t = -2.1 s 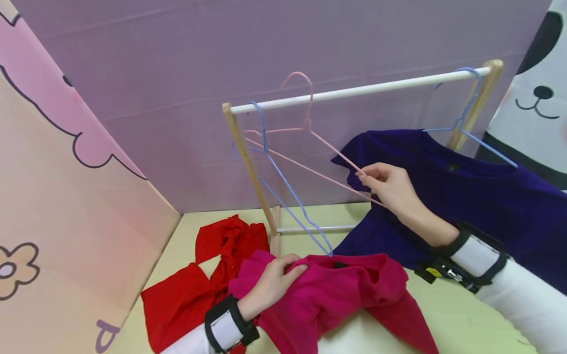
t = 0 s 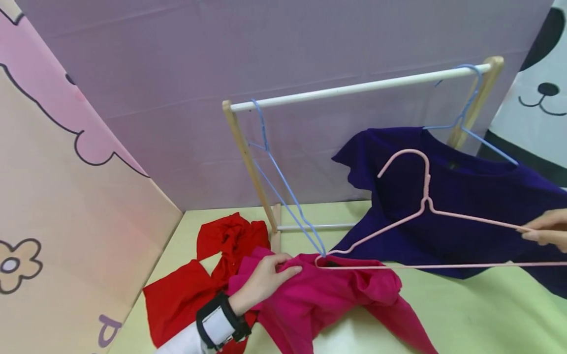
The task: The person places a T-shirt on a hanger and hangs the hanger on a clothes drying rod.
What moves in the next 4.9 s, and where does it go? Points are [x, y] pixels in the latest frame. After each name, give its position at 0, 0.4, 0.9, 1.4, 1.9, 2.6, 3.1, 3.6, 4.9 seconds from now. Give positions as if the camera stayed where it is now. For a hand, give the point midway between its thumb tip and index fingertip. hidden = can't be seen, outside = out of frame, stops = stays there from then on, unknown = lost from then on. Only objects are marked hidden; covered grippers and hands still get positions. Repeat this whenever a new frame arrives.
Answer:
pink wire hanger: [426, 210] [424, 221] [394, 236] [367, 247] [330, 257] [317, 256] [318, 258] [314, 258] [280, 259]
magenta T-shirt: [324, 295] [322, 299] [323, 304] [322, 307] [325, 302] [324, 302] [322, 303] [319, 302] [316, 298]
left hand: [303, 268] [308, 274] [314, 281] [317, 283] [321, 272] [317, 266] [315, 265] [312, 265] [278, 263]
right hand: [517, 225] [513, 234] [481, 250] [445, 262] [405, 271] [390, 265] [359, 308] [360, 319] [420, 298]

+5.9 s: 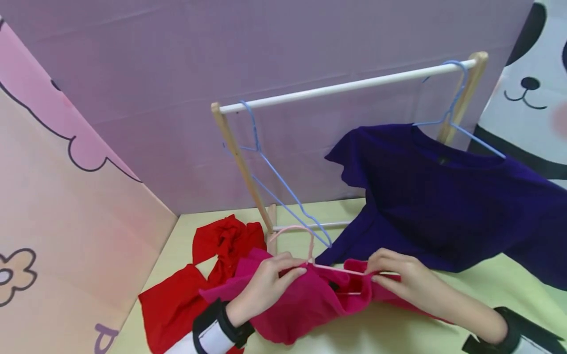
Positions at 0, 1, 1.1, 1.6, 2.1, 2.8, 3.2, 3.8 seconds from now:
pink wire hanger: [313, 264] [335, 263] [343, 260] [390, 250] [430, 229] [441, 164] [433, 120] [413, 121]
magenta T-shirt: [319, 300] [332, 299] [336, 300] [385, 306] [425, 296] [422, 237] [416, 204] [407, 200]
left hand: [310, 269] [319, 272] [318, 272] [321, 281] [316, 277] [303, 282] [298, 283] [294, 285]
right hand: [367, 278] [378, 275] [386, 274] [446, 265] [495, 244] [496, 192] [478, 155] [451, 149]

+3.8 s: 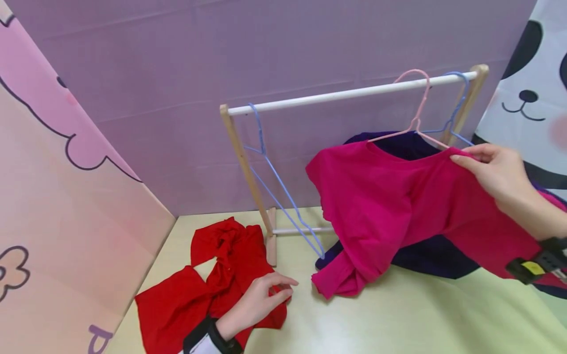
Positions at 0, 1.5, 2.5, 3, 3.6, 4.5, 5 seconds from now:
red T-shirt: [217, 284] [217, 284] [221, 283] [225, 279] [253, 285] [299, 289] [309, 295]
left hand: [297, 287] [277, 289] [243, 325] [244, 302] [263, 259] [313, 247] [332, 250]
right hand: [453, 156] [457, 170] [432, 253] [432, 259] [428, 264] [347, 286] [349, 269]

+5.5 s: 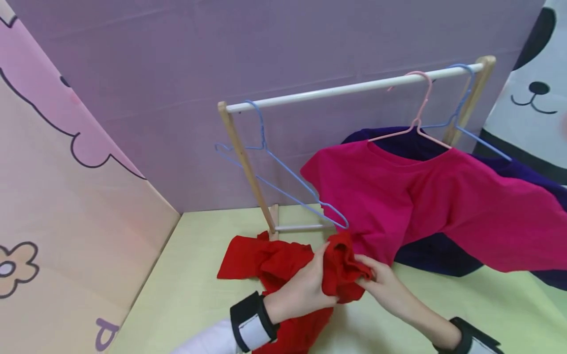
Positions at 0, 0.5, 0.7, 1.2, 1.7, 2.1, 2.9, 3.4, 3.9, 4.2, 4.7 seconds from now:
red T-shirt: [297, 275] [307, 286] [316, 287] [342, 282] [342, 305] [333, 312] [319, 315] [319, 315] [319, 315] [319, 315] hidden
left hand: [337, 267] [304, 257] [295, 252] [292, 238] [301, 267] [300, 274] [294, 274] [292, 274] [290, 278] [287, 276] unknown
right hand: [351, 266] [382, 253] [397, 247] [436, 225] [419, 251] [405, 260] [323, 230] [288, 211] [297, 201] [311, 188] unknown

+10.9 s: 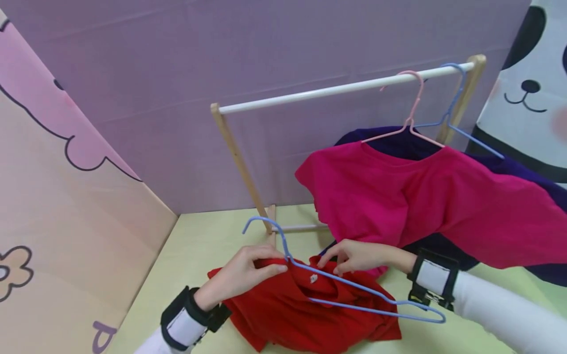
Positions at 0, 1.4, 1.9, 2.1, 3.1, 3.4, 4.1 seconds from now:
blue wire hanger: [291, 261] [264, 248] [261, 247] [263, 246] [296, 248] [293, 247] [304, 248]
left hand: [289, 265] [263, 253] [260, 253] [263, 253] [293, 253] [289, 251] [301, 253]
right hand: [329, 271] [371, 286] [391, 269] [390, 263] [355, 258] [373, 273] [358, 266]

